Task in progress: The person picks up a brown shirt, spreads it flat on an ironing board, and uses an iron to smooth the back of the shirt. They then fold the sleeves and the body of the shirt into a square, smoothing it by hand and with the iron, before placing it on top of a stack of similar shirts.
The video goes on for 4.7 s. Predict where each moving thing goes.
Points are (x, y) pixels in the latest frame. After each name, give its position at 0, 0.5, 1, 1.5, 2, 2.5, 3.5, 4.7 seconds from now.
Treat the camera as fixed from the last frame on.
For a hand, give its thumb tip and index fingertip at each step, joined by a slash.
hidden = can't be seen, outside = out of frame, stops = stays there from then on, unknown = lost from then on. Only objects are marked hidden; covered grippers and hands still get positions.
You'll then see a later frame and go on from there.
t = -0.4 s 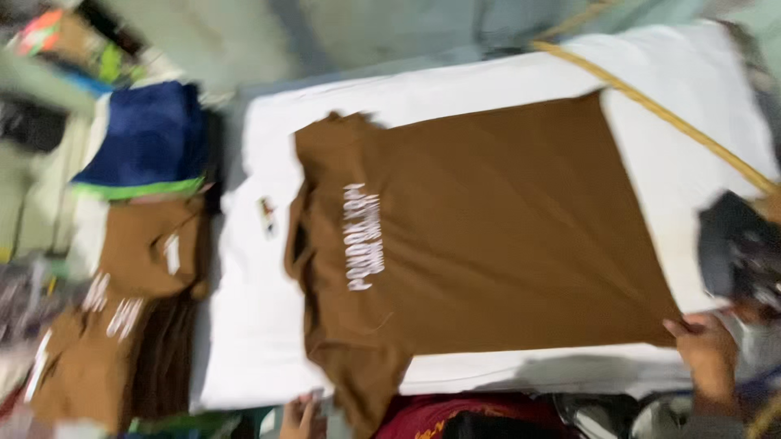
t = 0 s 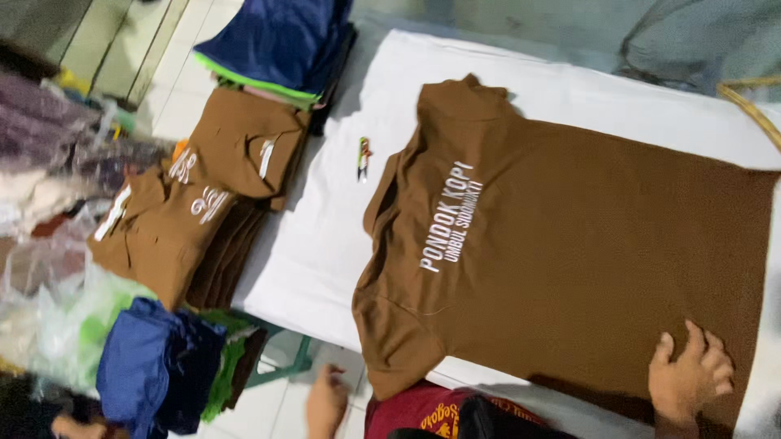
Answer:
brown polo shirt with white lettering: (549, 256) (542, 249) (536, 241) (529, 236) (528, 195) (521, 208) (521, 211) (515, 248)
small green and red thread snips: (364, 159) (364, 159) (364, 159) (364, 159) (366, 160) (369, 161) (338, 160) (338, 160)
left hand: (339, 398)/(339, 383) (375, 194)/(381, 189) (388, 165)/(374, 162) (428, 143)/(412, 146) (376, 145)/(372, 136) (369, 182)/(354, 168) (366, 254)/(353, 249) (411, 374)/(419, 376)
right hand: (668, 345)/(690, 332) (414, 365)/(434, 363) (534, 108)/(531, 111) (524, 52)/(530, 39) (451, 174)/(445, 155) (427, 222)/(417, 195) (385, 259)/(367, 239) (399, 352)/(381, 328)

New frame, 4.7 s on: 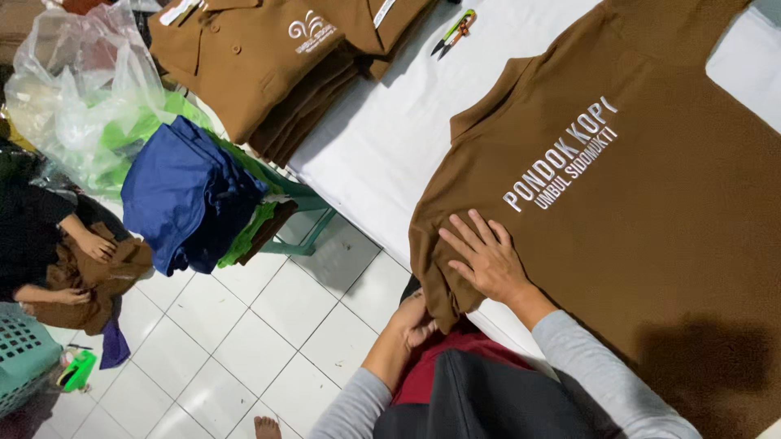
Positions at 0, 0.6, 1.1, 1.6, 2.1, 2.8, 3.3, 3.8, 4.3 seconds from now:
brown polo shirt with white lettering: (622, 213) (648, 230) (681, 241) (633, 225) (638, 228) (659, 212) (658, 214) (688, 205) (693, 227)
left hand: (440, 292)/(447, 296) (385, 275)/(384, 270) (413, 246)/(401, 232) (527, 328)/(532, 321) (562, 169)/(554, 165) (633, 11)/outside (604, 5)/outside (638, 144)/(650, 98) (595, 302)/(625, 266)
right hand: (451, 267)/(443, 237) (419, 307)/(409, 265) (643, 327)/(652, 316) outside outside outside outside outside outside

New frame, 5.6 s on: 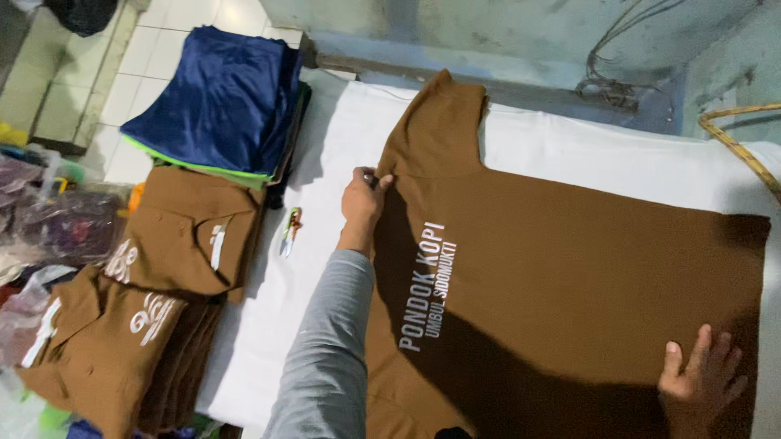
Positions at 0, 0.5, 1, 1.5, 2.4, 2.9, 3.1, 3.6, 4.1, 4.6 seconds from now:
brown polo shirt with white lettering: (531, 299) (530, 299) (543, 307) (553, 302) (565, 297) (550, 300) (557, 290) (529, 297) (518, 297) (517, 320)
black steam iron with wooden handle: outside outside outside outside (712, 379) (680, 254) (731, 241) (571, 225) (399, 207) (497, 250)
left hand: (385, 175)/(370, 180) (417, 231)/(412, 205) (505, 356)/(492, 305) (521, 377)/(519, 328) (520, 374)/(517, 334) (528, 368)/(516, 327) (534, 320)/(525, 284) (458, 203)/(454, 177) (354, 242)/(339, 237) (351, 265)/(341, 266)
right hand: (672, 352)/(709, 335) (670, 355)/(705, 334) (670, 357)/(711, 340) outside outside (758, 272)/(754, 272) outside (605, 226)/(607, 221) (394, 209)/(398, 202) (520, 262)/(524, 261)

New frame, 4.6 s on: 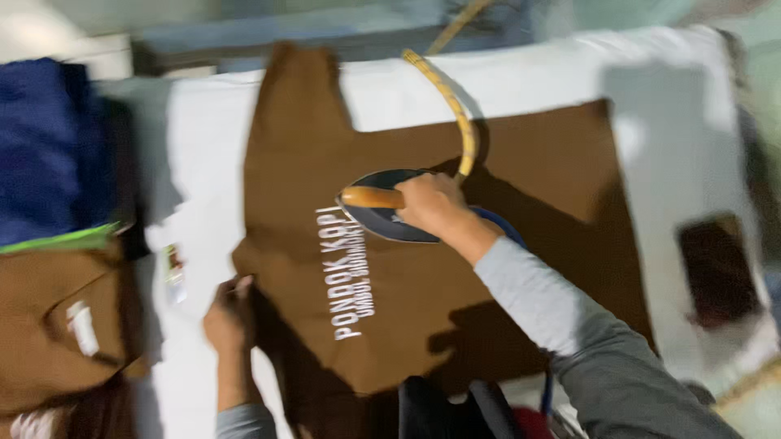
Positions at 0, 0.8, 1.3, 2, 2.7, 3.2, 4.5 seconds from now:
brown polo shirt with white lettering: (427, 262) (428, 254) (414, 262) (429, 265) (433, 277) (410, 273) (421, 252)
black steam iron with wooden handle: (390, 205) (510, 250) (302, 288) (321, 292) (561, 281) (347, 370) (641, 343)
left hand: (248, 284)/(240, 289) (246, 345)/(247, 351) (252, 343)/(247, 339) (281, 356)/(271, 360) (255, 375)/(255, 367) outside outside
right hand: (402, 212)/(406, 209) (536, 257)/(538, 239) (324, 278)/(330, 273) (337, 292)/(343, 280) (590, 288)/(598, 277) (363, 386)/(364, 370) (654, 358)/(658, 343)

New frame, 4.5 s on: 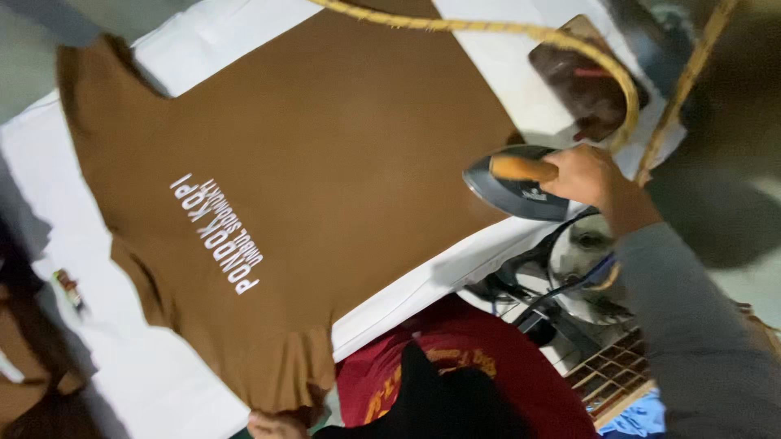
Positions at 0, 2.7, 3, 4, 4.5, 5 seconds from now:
brown polo shirt with white lettering: (293, 177) (301, 186) (301, 186) (329, 170) (287, 154) (304, 162)
black steam iron with wooden handle: (521, 180) (570, 83) stops
right hand: (544, 190)/(549, 177) (598, 59)/(598, 62) (623, 43)/(633, 38) (553, 184)/(543, 173) (504, 81)/(504, 84) (476, 98)/(491, 73)

